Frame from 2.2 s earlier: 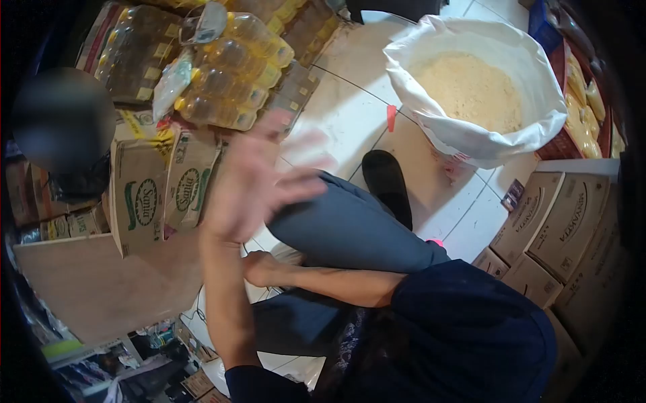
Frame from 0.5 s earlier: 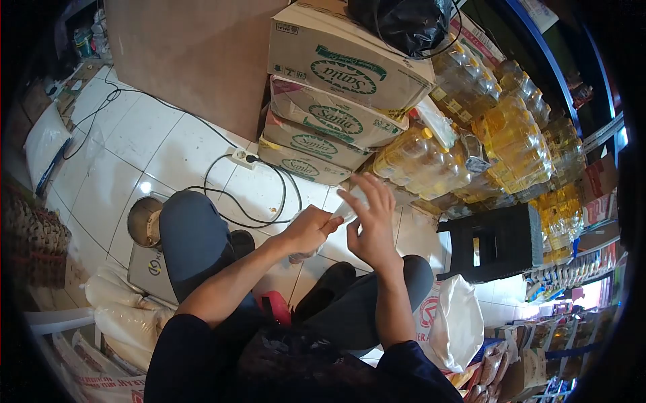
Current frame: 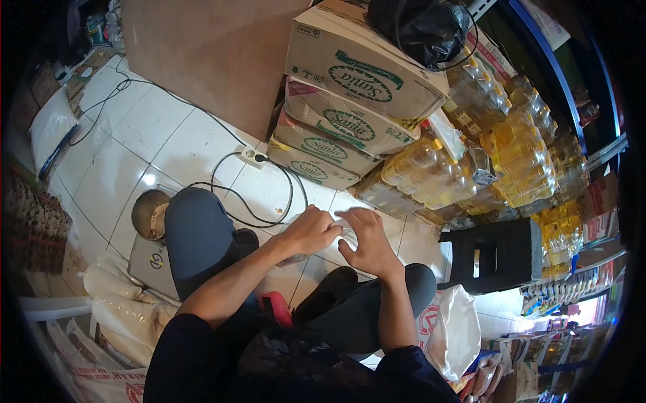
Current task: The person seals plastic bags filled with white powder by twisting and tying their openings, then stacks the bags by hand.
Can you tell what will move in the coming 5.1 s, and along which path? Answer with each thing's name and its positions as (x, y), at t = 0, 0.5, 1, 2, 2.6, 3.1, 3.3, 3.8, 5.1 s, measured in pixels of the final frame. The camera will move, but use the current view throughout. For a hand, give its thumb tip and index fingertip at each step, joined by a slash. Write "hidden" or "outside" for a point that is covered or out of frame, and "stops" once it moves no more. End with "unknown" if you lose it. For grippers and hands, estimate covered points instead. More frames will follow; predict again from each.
clear plastic bag of white powder: (299, 256) (312, 251) (343, 237) (466, 272) (330, 241) (315, 260) (313, 257) (314, 257) (309, 255)
left hand: (338, 229)/(325, 233) (342, 226)/(341, 223) (347, 221)/(353, 212) (436, 172)/(458, 163) (325, 216)/(325, 214) (314, 245)/(316, 244) (310, 245)/(313, 242) (314, 243)/(313, 241) (307, 241)/(312, 237)
right hand: (346, 228)/(350, 217) (355, 218)/(354, 230) (375, 218)/(372, 228) (460, 180)/(427, 152) (330, 216)/(327, 223) (323, 251)/(323, 250) (325, 240)/(324, 241) (317, 240)/(320, 239) (317, 238)/(319, 238)

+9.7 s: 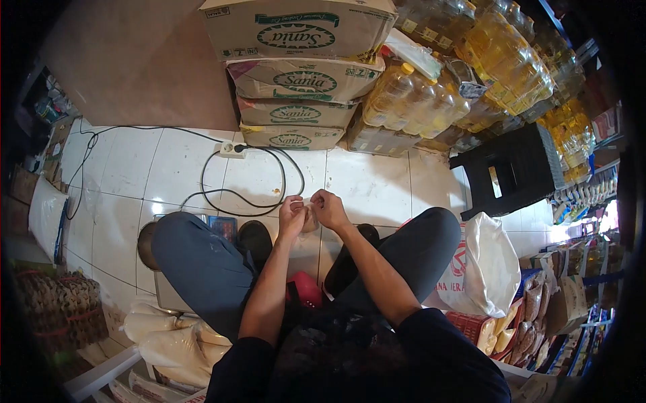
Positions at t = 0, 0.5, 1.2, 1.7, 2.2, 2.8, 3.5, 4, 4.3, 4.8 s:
left hand: (305, 208)/(302, 199) (305, 207)/(302, 201) (304, 205)/(312, 209) (303, 204)/(308, 207) (303, 207)/(308, 206) (309, 214)/(312, 206) (316, 212)/(321, 210) (318, 213)/(308, 202) (225, 210)/(212, 181) (184, 133)/(170, 111)
right hand: (315, 204)/(314, 200) (312, 205)/(313, 201) (315, 206)/(317, 203) (310, 207)/(317, 208) (308, 209)/(312, 210) (314, 205)/(322, 212) (315, 200)/(318, 206) (315, 204)/(321, 207) (311, 205)/(316, 208) (317, 204)/(321, 208)

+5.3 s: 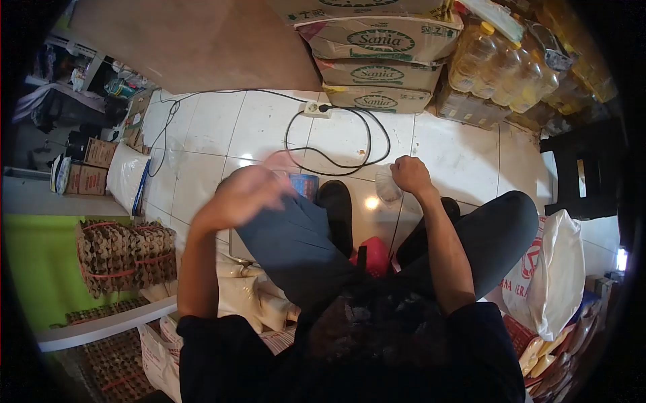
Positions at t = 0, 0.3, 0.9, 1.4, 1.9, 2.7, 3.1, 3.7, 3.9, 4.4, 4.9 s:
clear plastic bag of white powder: (389, 182) (388, 183) (388, 183) (387, 185) (388, 184) (389, 184) (388, 184) (382, 167) (377, 167) (380, 171) (384, 199)
left hand: (282, 186)/(290, 160) (266, 140)/(248, 106) (312, 201)/(308, 151) (264, 178)/(273, 133) (280, 196)/(282, 152) (262, 179)/(266, 133) (258, 155)/(279, 119) (351, 166)/(356, 145) (350, 150)/(354, 127) (384, 187)/(386, 143) (373, 179)/(363, 163)
right hand: (393, 166)/(399, 170) (396, 163)/(401, 167) (396, 165)/(400, 169) (395, 165)/(399, 169) (396, 165)/(399, 170) (397, 165)/(400, 169) (395, 164)/(399, 167) (399, 150)/(404, 161) (392, 147)/(400, 157) (392, 148)/(403, 166) (399, 152)/(401, 160)

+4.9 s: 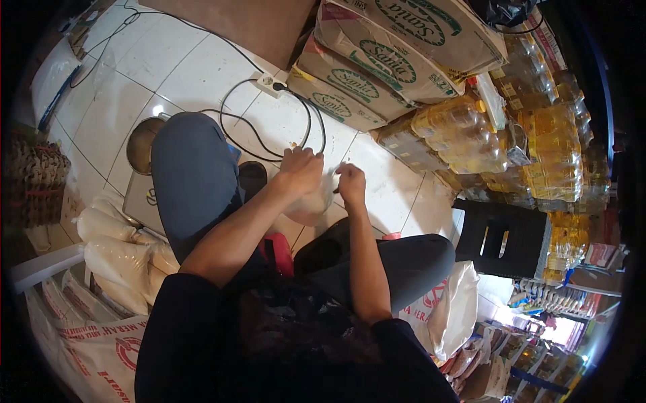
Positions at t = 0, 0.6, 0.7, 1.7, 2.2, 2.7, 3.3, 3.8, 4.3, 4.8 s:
clear plastic bag of white powder: (313, 201) (321, 169) (319, 170) (309, 180) (313, 177) (307, 180) (304, 180) (308, 183) (317, 176) (332, 166)
left hand: (317, 181)/(312, 160) (320, 194)/(318, 193) (323, 199)/(319, 200) (329, 211)/(325, 211) (329, 212)/(327, 209) (332, 219)/(329, 215) (329, 214)/(324, 209) (335, 211)/(331, 209) (337, 207)/(335, 203) (327, 206)/(333, 195)
right hand: (345, 164)/(342, 171) (310, 197)/(315, 193) (312, 197)/(317, 192) (320, 155)/(325, 152) (303, 185)/(323, 171) (288, 207)/(305, 192) (305, 205)/(315, 189) (311, 189)/(327, 182) (319, 180)/(334, 177) (328, 175)/(341, 175)

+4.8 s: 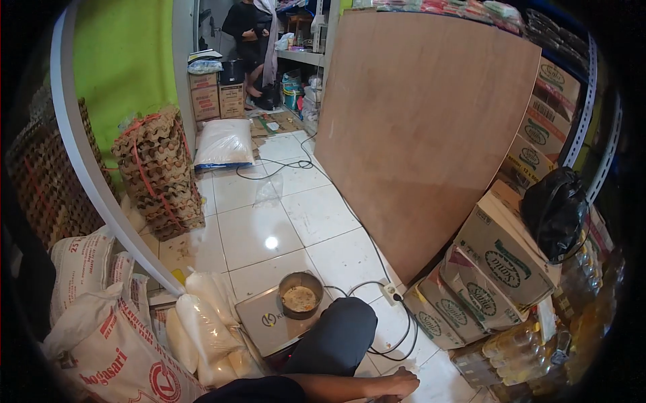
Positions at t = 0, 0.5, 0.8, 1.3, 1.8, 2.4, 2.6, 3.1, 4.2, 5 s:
clear plastic bag of white powder: (417, 367) (442, 358) (442, 360) (442, 357) (449, 363) (447, 373) (456, 349) (243, 279) (170, 338) (175, 334)
left hand: (401, 390)/(408, 385) (445, 369)/(440, 349) (447, 359)/(448, 352) (450, 355)/(446, 344) (447, 364)/(445, 353) (449, 379)/(449, 358) (458, 352)/(453, 331) (233, 266)/(212, 257) (152, 315)/(147, 310) (174, 331)/(164, 318)
right hand: (407, 373)/(415, 376) (435, 371)/(457, 362) (446, 383)/(470, 362) (435, 383)/(456, 369) (452, 375)/(466, 363) (469, 371)/(480, 370) (490, 379)/(493, 368) (507, 393)/(507, 381) (507, 396)/(506, 385) (491, 390)/(490, 381)

